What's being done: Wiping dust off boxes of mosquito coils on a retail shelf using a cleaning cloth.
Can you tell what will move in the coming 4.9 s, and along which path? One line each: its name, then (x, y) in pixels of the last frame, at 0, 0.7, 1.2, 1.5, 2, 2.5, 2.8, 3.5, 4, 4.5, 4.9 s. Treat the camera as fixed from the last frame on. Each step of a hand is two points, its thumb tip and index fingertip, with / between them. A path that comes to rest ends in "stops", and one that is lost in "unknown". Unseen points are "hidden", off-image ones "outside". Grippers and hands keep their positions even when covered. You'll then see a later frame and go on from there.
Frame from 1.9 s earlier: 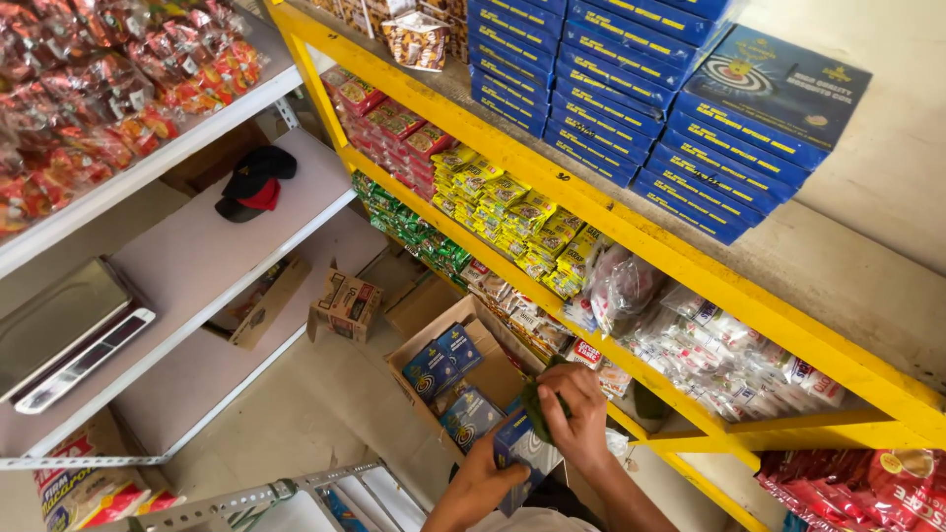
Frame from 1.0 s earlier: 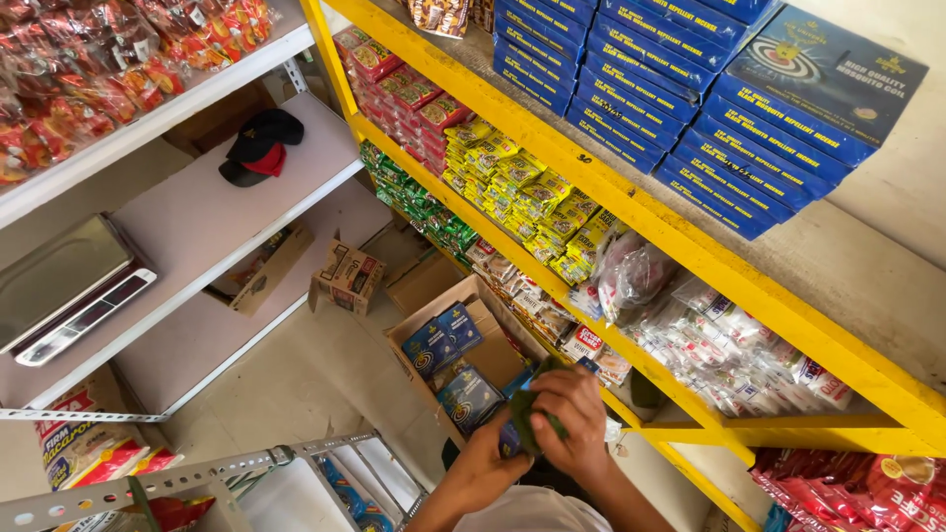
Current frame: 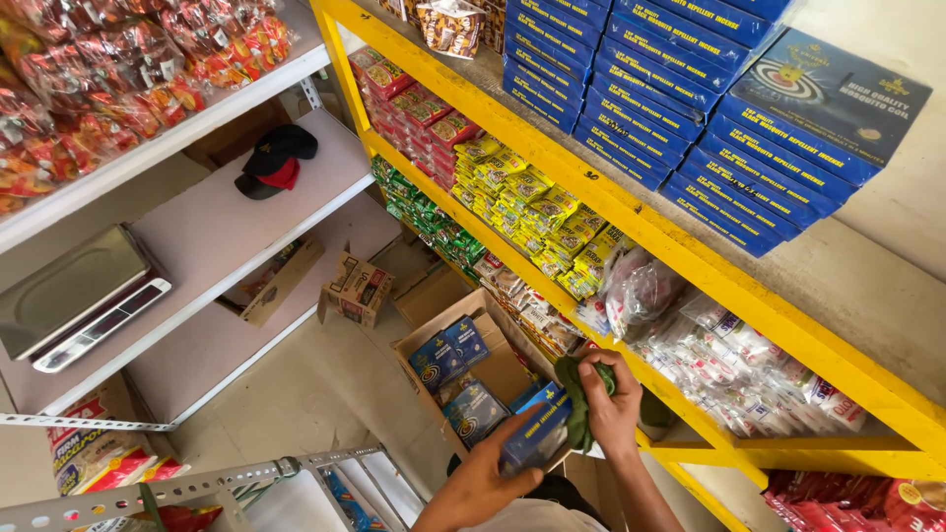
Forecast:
blue mosquito coil box: (538, 432) (510, 447) (536, 434) (543, 431) (536, 429) (529, 428) (528, 441) stops
dark green cleaning cloth: (579, 393) (529, 416) (575, 399) (584, 385) (519, 427) (569, 398) (554, 405) (552, 399) (525, 426) (521, 440) (557, 403)
left hand: (531, 475)/(544, 411) (530, 464)/(518, 450) (537, 471)/(532, 417) (543, 467)/(547, 408) (528, 463)/(531, 423) (517, 470)/(536, 408) (534, 471)/(543, 418) (519, 466)/(525, 415) (523, 466)/(527, 420) (529, 472)/(524, 420) (519, 468)/(533, 411)
right hand: (583, 370)/(584, 365) (520, 428)/(526, 424) (579, 362)/(574, 361) (593, 358)/(588, 361) (520, 437)/(526, 435) (594, 363)/(578, 361) (554, 396)/(559, 387) (555, 402)/(555, 393) (522, 438)/(534, 414) (523, 448)/(522, 426) (558, 409)/(554, 391)

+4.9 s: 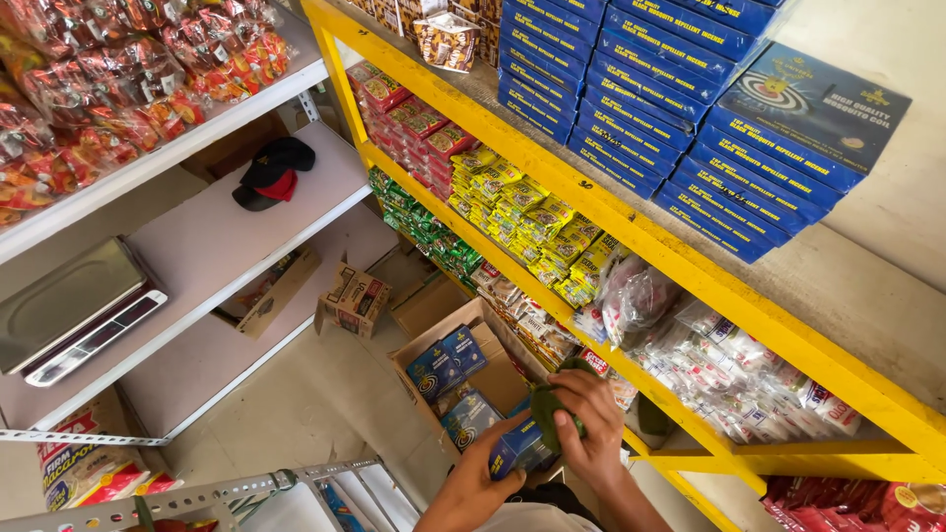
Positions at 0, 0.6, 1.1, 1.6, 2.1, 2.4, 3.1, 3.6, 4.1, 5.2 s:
blue mosquito coil box: (523, 446) (522, 446) (537, 453) (528, 452) (521, 451) (520, 454) (514, 460) (490, 479) (512, 450) hidden
dark green cleaning cloth: (551, 411) (553, 409) (578, 405) (522, 443) (553, 421) (550, 423) (546, 427) (507, 452) (564, 417) (504, 450)
left hand: (517, 478)/(530, 420) (512, 482)/(527, 421) (540, 501)/(545, 424) (530, 484)/(536, 458) (527, 487)/(540, 445) (522, 490)/(534, 447) (511, 498)/(527, 447) (505, 501)/(520, 442) (496, 495)/(518, 430) (523, 485)/(523, 463)
right hand: (552, 417)/(549, 399) (559, 406)/(551, 390) (581, 381)/(577, 373) (527, 448)/(528, 428) (536, 441)/(548, 415) (541, 434)/(548, 411) (540, 436)/(542, 414) (502, 469)/(503, 444) (567, 399)/(563, 382) (494, 467)/(498, 448)

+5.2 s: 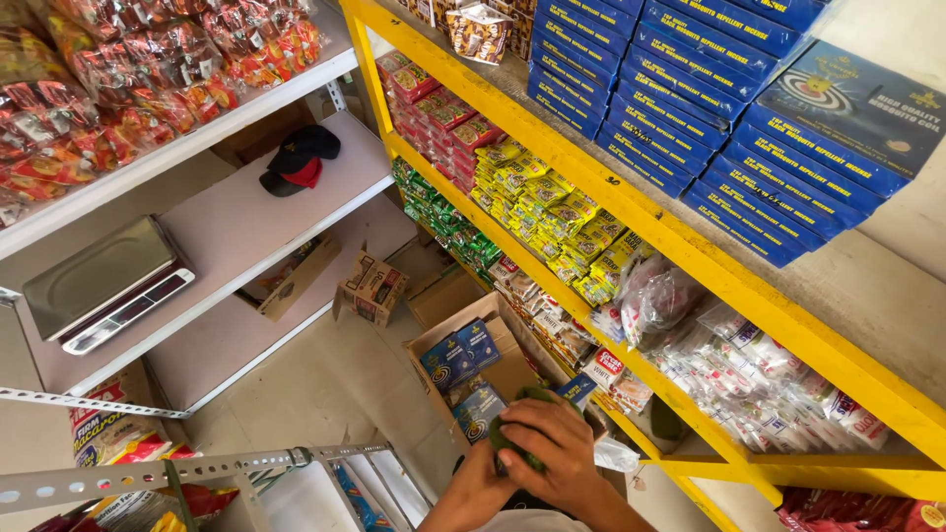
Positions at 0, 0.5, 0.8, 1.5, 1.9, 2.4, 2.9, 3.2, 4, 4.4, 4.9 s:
blue mosquito coil box: hidden (523, 446) (527, 437) (538, 416) (529, 421) (530, 438) (552, 444) (558, 440) (556, 422) (546, 424) (543, 427)
dark green cleaning cloth: (511, 434) (552, 416) (521, 436) (580, 413) (585, 403) (559, 405) (608, 363) (588, 359) (593, 354) (555, 364) (560, 373)
left hand: (525, 472)/(526, 451) (523, 477)/(534, 429) (526, 474)/(532, 437) (514, 462)/(535, 412) (520, 460)/(531, 405) (514, 476)/(535, 420) (519, 476)/(549, 430) (522, 473)/(549, 427) (526, 458)/(544, 403) (524, 458)/(539, 415) (521, 461)/(532, 410)
right hand: (500, 450)/(505, 432) (541, 418)/(546, 407) (513, 447)/(520, 431) (620, 383)/(607, 368) (594, 376)/(605, 358) (548, 403)/(559, 378) (651, 332)/(661, 324) (602, 329)/(614, 316) (609, 331)/(609, 321) (554, 366)/(558, 349) (549, 384)/(555, 352)

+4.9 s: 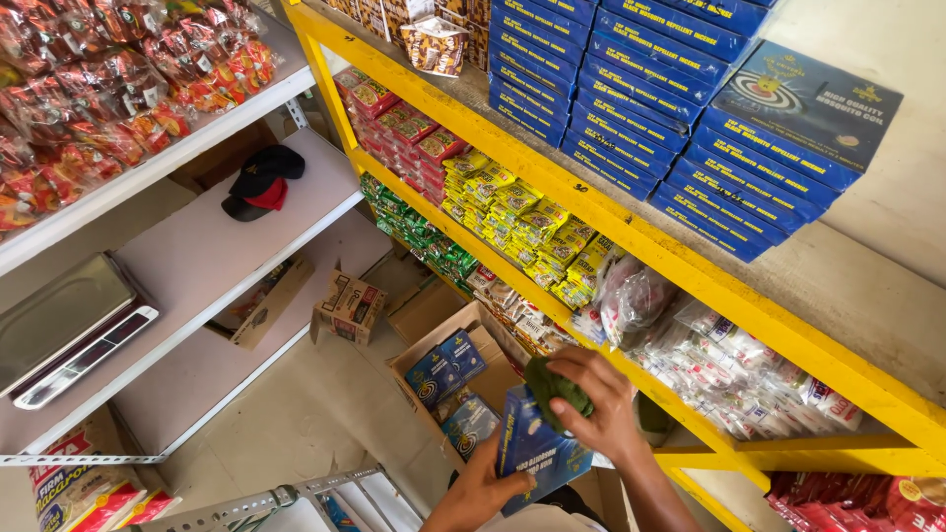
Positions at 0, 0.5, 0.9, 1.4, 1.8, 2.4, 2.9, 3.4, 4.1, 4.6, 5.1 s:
blue mosquito coil box: (542, 442) (535, 441) (518, 457) (522, 451) (525, 448) (530, 449) (524, 451) (519, 453) (518, 456) (517, 455) (502, 466)
dark green cleaning cloth: (554, 389) (560, 392) (536, 423) (554, 413) (582, 400) (591, 395) (515, 441) (547, 411) (546, 422) (548, 426) (526, 447)
left hand: (524, 479)/(530, 425) (517, 486)/(509, 423) (518, 491)/(526, 436) (513, 493)/(532, 439) (509, 494)/(531, 445) (519, 485)/(528, 427) (519, 479)/(519, 425) (512, 483)/(521, 428) (517, 486)/(524, 429) stops
right hand: (545, 401)/(547, 367) (551, 395)/(554, 371) (518, 441)/(520, 415) (536, 430)/(540, 403) (561, 426)/(565, 390) (568, 405)/(580, 376) (495, 460)/(501, 431) (525, 425)/(529, 403) (528, 426)/(527, 402) (526, 441)/(525, 421) (507, 472)/(508, 443)

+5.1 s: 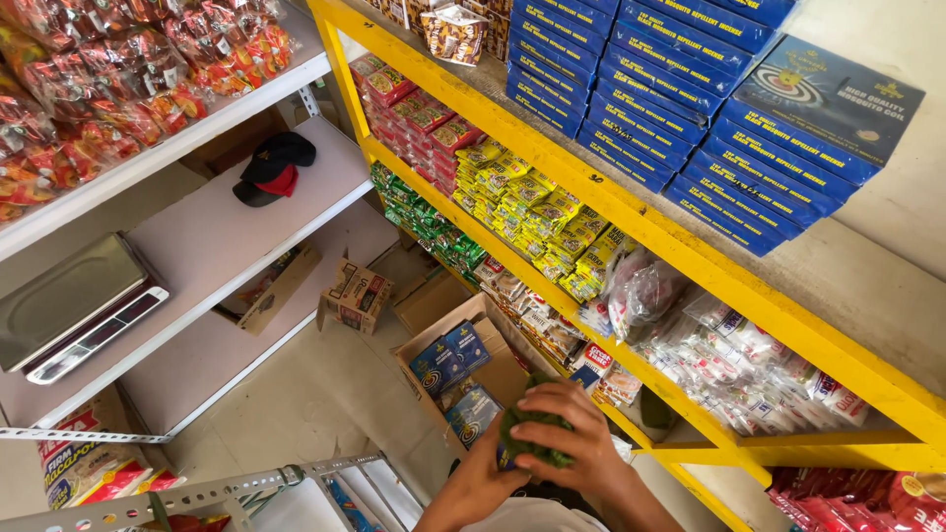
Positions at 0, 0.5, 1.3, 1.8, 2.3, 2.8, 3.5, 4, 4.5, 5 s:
blue mosquito coil box: (507, 454) (535, 433) (532, 449) (515, 457) (537, 442) (522, 446) (536, 434) (504, 401) (492, 387) (494, 379)
dark green cleaning cloth: (532, 434) (587, 390) (568, 421) (539, 440) (590, 410) (559, 424) (597, 379) (560, 379) (551, 385) (480, 451)
left hand: (527, 471)/(530, 418) (520, 472)/(534, 413) (540, 482)/(548, 449) (538, 471)/(535, 452) (522, 477)/(535, 430) (527, 473)/(537, 420) (525, 470)/(528, 433) (482, 428)/(484, 406) (460, 400)/(480, 380) (459, 404)/(472, 388)
right hand: (513, 458)/(515, 430) (571, 394)/(579, 363) (550, 425)/(565, 403) (532, 443)/(533, 421) (584, 408)/(578, 389) (533, 444)/(540, 403) (605, 369)/(600, 345) (569, 367)/(562, 347) (562, 390)/(566, 360) (482, 476)/(480, 452)

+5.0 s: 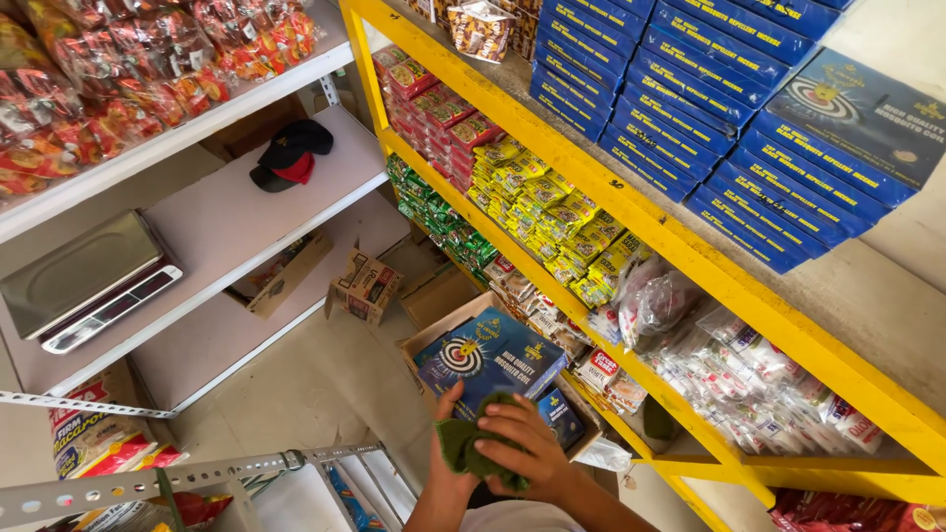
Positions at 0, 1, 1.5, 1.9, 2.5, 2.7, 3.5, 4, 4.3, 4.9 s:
blue mosquito coil box: (495, 372) (494, 369) (507, 398) (507, 374) (511, 387) (510, 385) (503, 377) (500, 387) (509, 416) (504, 415)
dark green cleaning cloth: (479, 442) (495, 415) (516, 371) (482, 419) (542, 389) (523, 396) (486, 417) (496, 410) (526, 360) (512, 370)
left hand: (459, 394)/(473, 380) (447, 391)/(487, 372) (470, 405)/(511, 385) (459, 399)/(501, 376) (463, 392)/(509, 374) (464, 393)/(508, 375) (453, 400)/(497, 385) (474, 396)/(492, 388) (505, 398)/(511, 376) (499, 398)/(503, 382)
right hand: (480, 466)/(479, 443) (484, 437)/(467, 418) (512, 363)/(509, 352) (492, 443)/(472, 410) (535, 401)/(535, 358) (530, 415)/(517, 377) (488, 429)/(471, 397) (501, 419)/(492, 381) (533, 358)/(526, 329) (514, 369)/(503, 342)

